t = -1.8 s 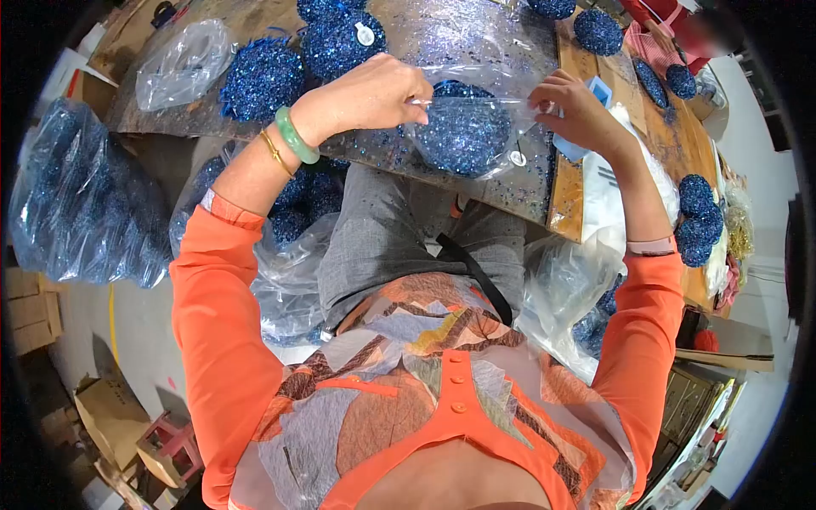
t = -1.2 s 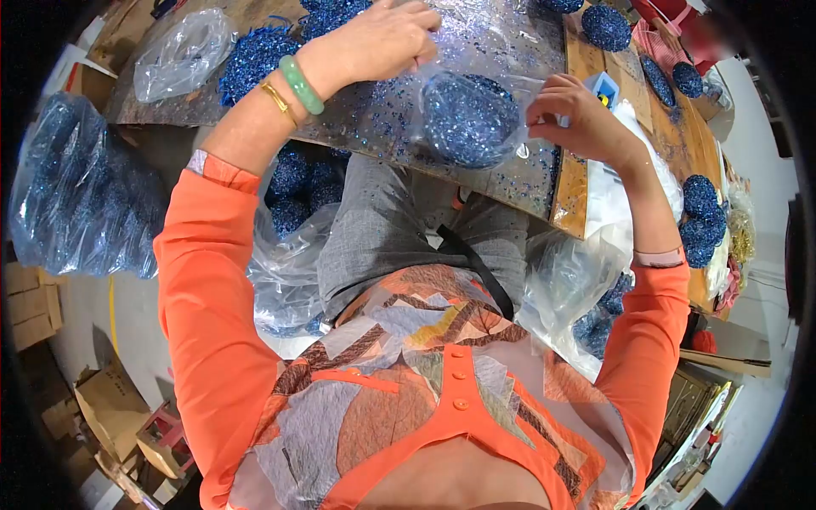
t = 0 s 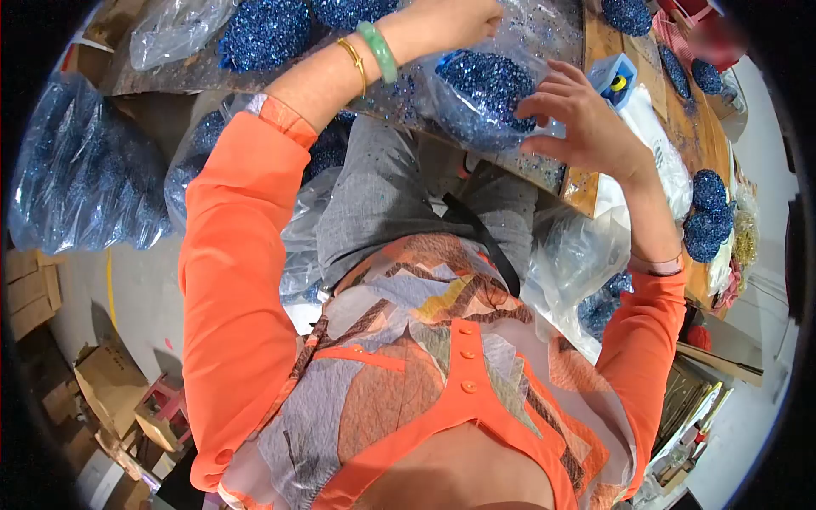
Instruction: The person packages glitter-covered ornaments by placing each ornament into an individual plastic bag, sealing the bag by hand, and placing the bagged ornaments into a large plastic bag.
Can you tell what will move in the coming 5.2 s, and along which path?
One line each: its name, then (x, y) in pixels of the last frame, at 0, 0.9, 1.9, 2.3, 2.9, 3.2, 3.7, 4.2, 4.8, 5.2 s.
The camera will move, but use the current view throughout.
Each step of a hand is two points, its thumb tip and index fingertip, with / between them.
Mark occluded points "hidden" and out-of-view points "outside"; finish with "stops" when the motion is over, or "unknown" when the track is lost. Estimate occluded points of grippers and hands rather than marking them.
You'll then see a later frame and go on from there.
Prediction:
blue glitter ornament in a small clear bag: (482, 99) (487, 94) (478, 99) (472, 96) (475, 85) (476, 81) (472, 75) (471, 82) (467, 81) (462, 56)
left hand: (489, 22)/(482, 21) (503, 43)/(504, 40) (488, 61)/(483, 54) (469, 50)/(470, 42) (470, 43)/(467, 37) (468, 19)/(461, 12) (462, 26)/(454, 21) (470, 36)/(465, 30) (458, 29)/(450, 25) (400, 23)/(397, 19)
right hand: (529, 140)/(529, 119) (520, 63)/(525, 53) (505, 66)/(508, 56) (552, 80)/(553, 75) (599, 90)/(602, 84) (628, 107)/(626, 112) (614, 94)/(611, 98) (629, 107)/(624, 114) (611, 124)/(604, 126) (608, 121)/(601, 123)

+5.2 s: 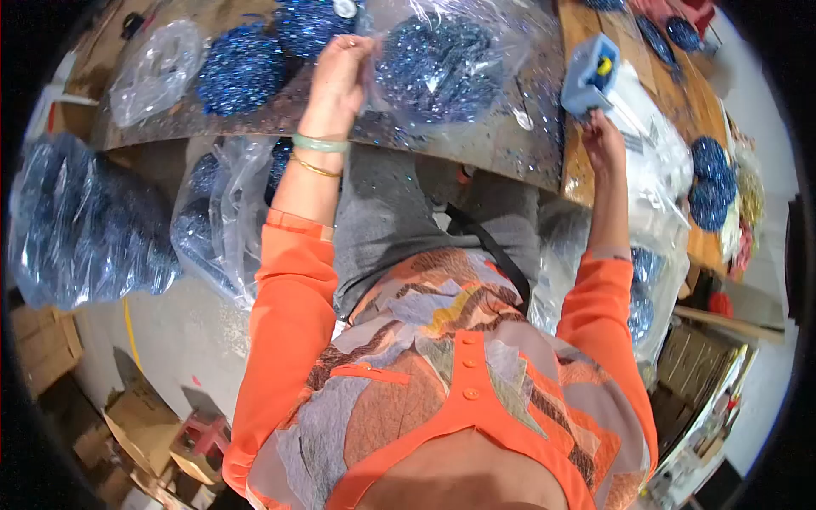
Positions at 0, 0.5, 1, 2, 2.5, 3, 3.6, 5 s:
blue glitter ornament in a small clear bag: (440, 69) (400, 20) (427, 47) (413, 78) stops
left hand: (371, 45)/(367, 42) (347, 32)/(357, 25) (357, 18)/(354, 25) (441, 93)/(445, 84) (443, 97)/(443, 94) (440, 95)/(440, 93) (439, 86)/(441, 88) (415, 47)/(410, 50)
right hand: (597, 108)/(591, 111) (599, 109)/(592, 111) (595, 104)/(589, 108) (469, 73)/(465, 88) (463, 86)/(464, 99) (457, 85)/(460, 99) (452, 86)/(452, 94) (427, 52)/(436, 48)

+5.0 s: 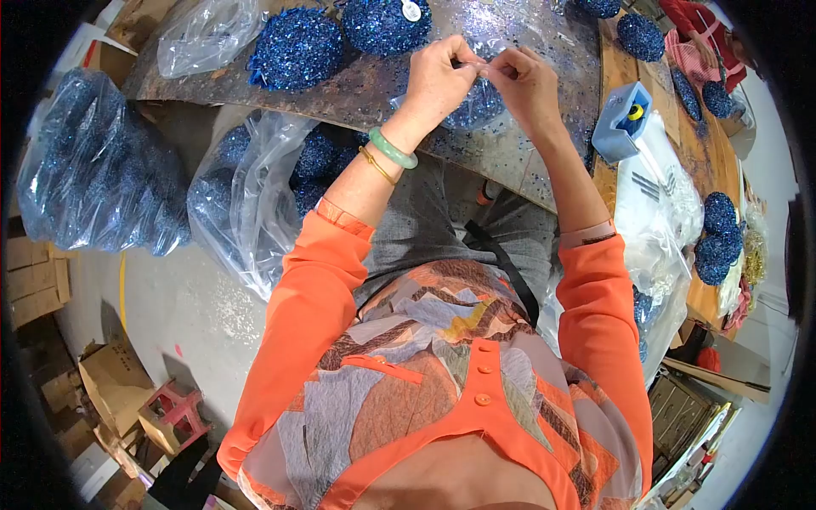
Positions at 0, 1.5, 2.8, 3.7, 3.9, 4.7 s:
blue glitter ornament in a small clear bag: (467, 92) (463, 85) (483, 130) (661, 321) (624, 305) (624, 305)
large clear plastic bag of wrapped ornaments: (644, 312) (644, 312) (644, 312) (644, 312) (644, 312) (679, 315)
left hand: (477, 63)/(471, 65) (454, 127)/(423, 57) (435, 79)/(448, 77) (634, 330)/(671, 331) (597, 312)/(634, 320) (596, 257)/(606, 254)
right hand: (486, 70)/(495, 68) (523, 60)/(536, 31) (531, 151)/(543, 113) (689, 350)/(684, 326) (636, 350)/(648, 339) (691, 265)/(691, 263)

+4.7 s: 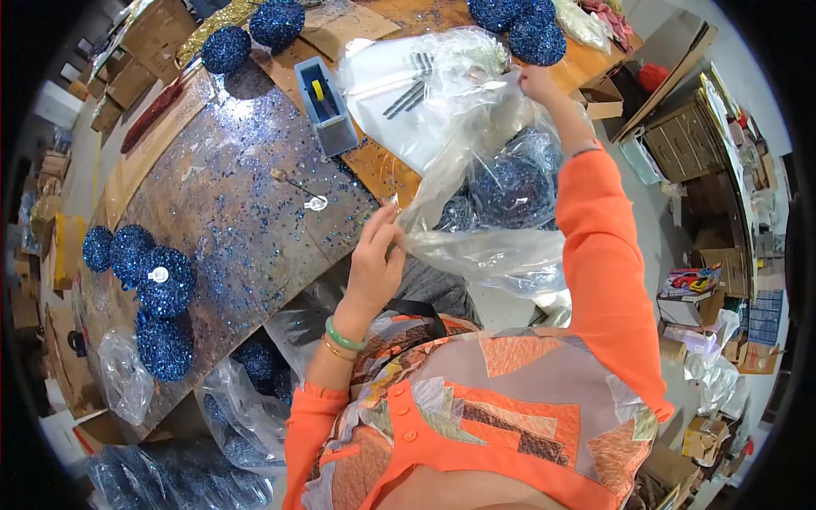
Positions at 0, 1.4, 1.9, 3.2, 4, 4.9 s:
large clear plastic bag of wrapped ornaments: (497, 198) (500, 173) (490, 174) (529, 217) (589, 231) (599, 224)
hammer: hidden (571, 74) (564, 110) (417, 118) stops
left hand: (399, 248)/(400, 237) (421, 272)/(420, 265) (395, 252)/(387, 245) (428, 231)/(420, 227) outside unknown
right hand: (520, 77)/(519, 75) (577, 57)/(586, 47) (592, 53)/(589, 42) (594, 129)/(604, 121) (731, 128)/(734, 128) unknown

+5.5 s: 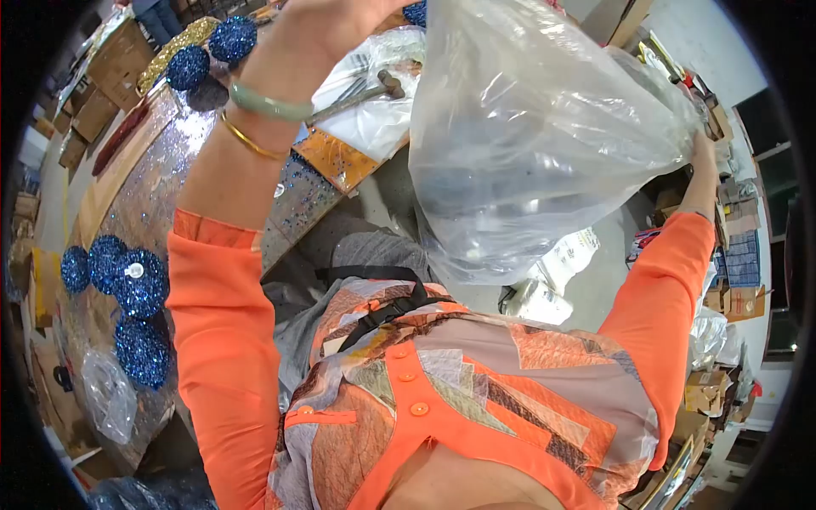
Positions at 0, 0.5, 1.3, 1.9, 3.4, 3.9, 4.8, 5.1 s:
large clear plastic bag of wrapped ornaments: (529, 147) (533, 131) (496, 151) (527, 170) (454, 133) (473, 121) (442, 161) (435, 168)
hammer: (354, 99) (354, 99) (354, 99) (354, 99) (344, 95) (346, 78) (423, 98) (417, 97)
right hand: (699, 120)/(702, 121) (724, 115)/(722, 117) (631, 120)/(638, 98) (574, 170)/(577, 119) (389, 68)/(381, 63) (354, 92)/(341, 85) (438, 98)/(423, 95) (428, 96)/(417, 91)

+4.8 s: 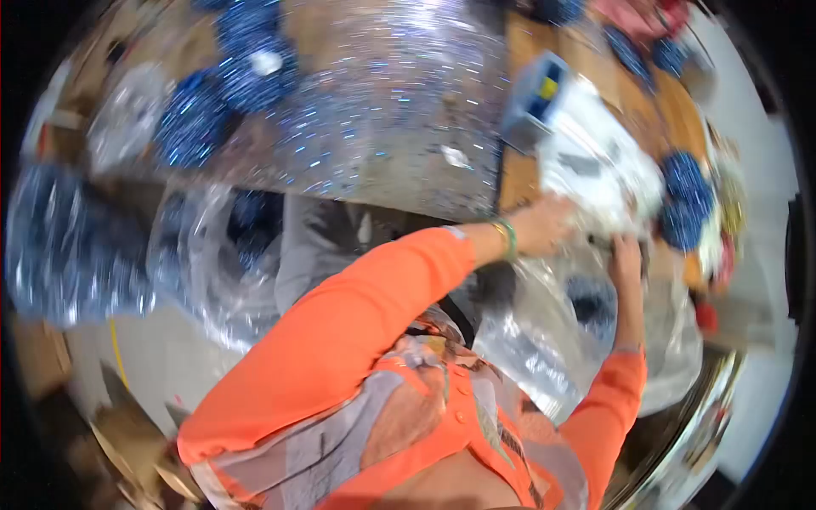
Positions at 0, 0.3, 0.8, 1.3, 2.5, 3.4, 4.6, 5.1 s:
large clear plastic bag of wrapped ornaments: (580, 325) (572, 320) (541, 340) stops
white hang tag with string: (455, 157) (455, 157) (455, 157) (455, 157) (446, 47) hidden hidden hidden
blue glitter ball ornament: (555, 8) (555, 8) (555, 8) (555, 8) (555, 8) outside outside (465, 7)
left hand: (562, 248)/(574, 231) (560, 244)/(566, 232) (445, 193)/(449, 187) (429, 164)/(422, 160) (350, 141)/(341, 131) (320, 161)/(320, 146) (320, 162)/(316, 155) (316, 157)/(317, 146)
right hand: (619, 253)/(615, 238) (615, 240)/(614, 228) (615, 208)/(611, 187) (476, 192)/(473, 178) (416, 86)/(413, 84) outside outside outside

